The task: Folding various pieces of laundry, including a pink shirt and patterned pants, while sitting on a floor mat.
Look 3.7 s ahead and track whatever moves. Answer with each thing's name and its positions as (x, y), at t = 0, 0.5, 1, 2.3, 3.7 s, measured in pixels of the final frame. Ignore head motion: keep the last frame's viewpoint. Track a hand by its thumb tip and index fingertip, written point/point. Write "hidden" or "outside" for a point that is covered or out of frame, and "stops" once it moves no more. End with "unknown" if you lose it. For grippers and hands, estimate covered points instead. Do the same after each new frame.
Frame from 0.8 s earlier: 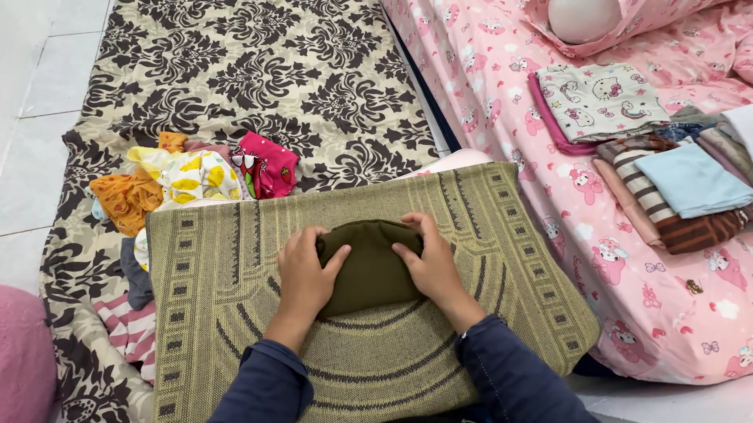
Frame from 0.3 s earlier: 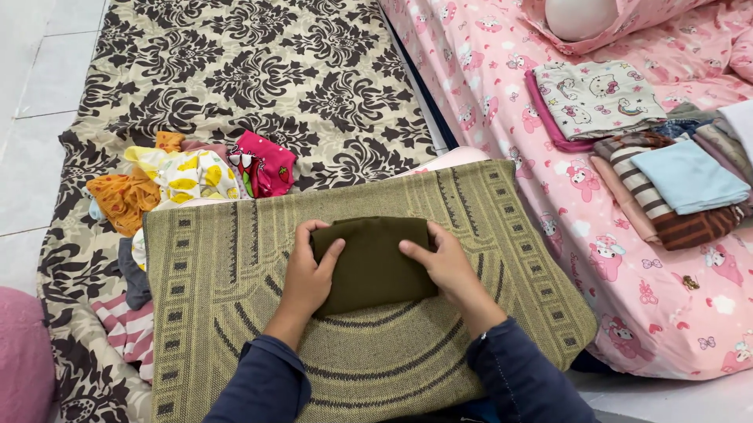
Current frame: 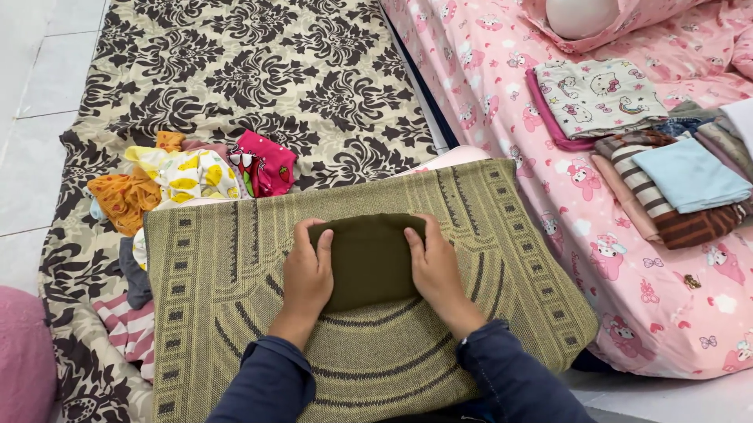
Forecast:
folded dark olive green cloth: (369, 261) (376, 257) (404, 262) (709, 144) (672, 168)
left hand: (327, 231)/(319, 223) (320, 220)/(324, 213) (357, 215)/(358, 208) (647, 114)/(682, 77) (637, 160)/(646, 139)
right hand: (408, 230)/(413, 217) (422, 222)/(432, 211) (449, 245)/(438, 236) outside (672, 185)/(700, 172)

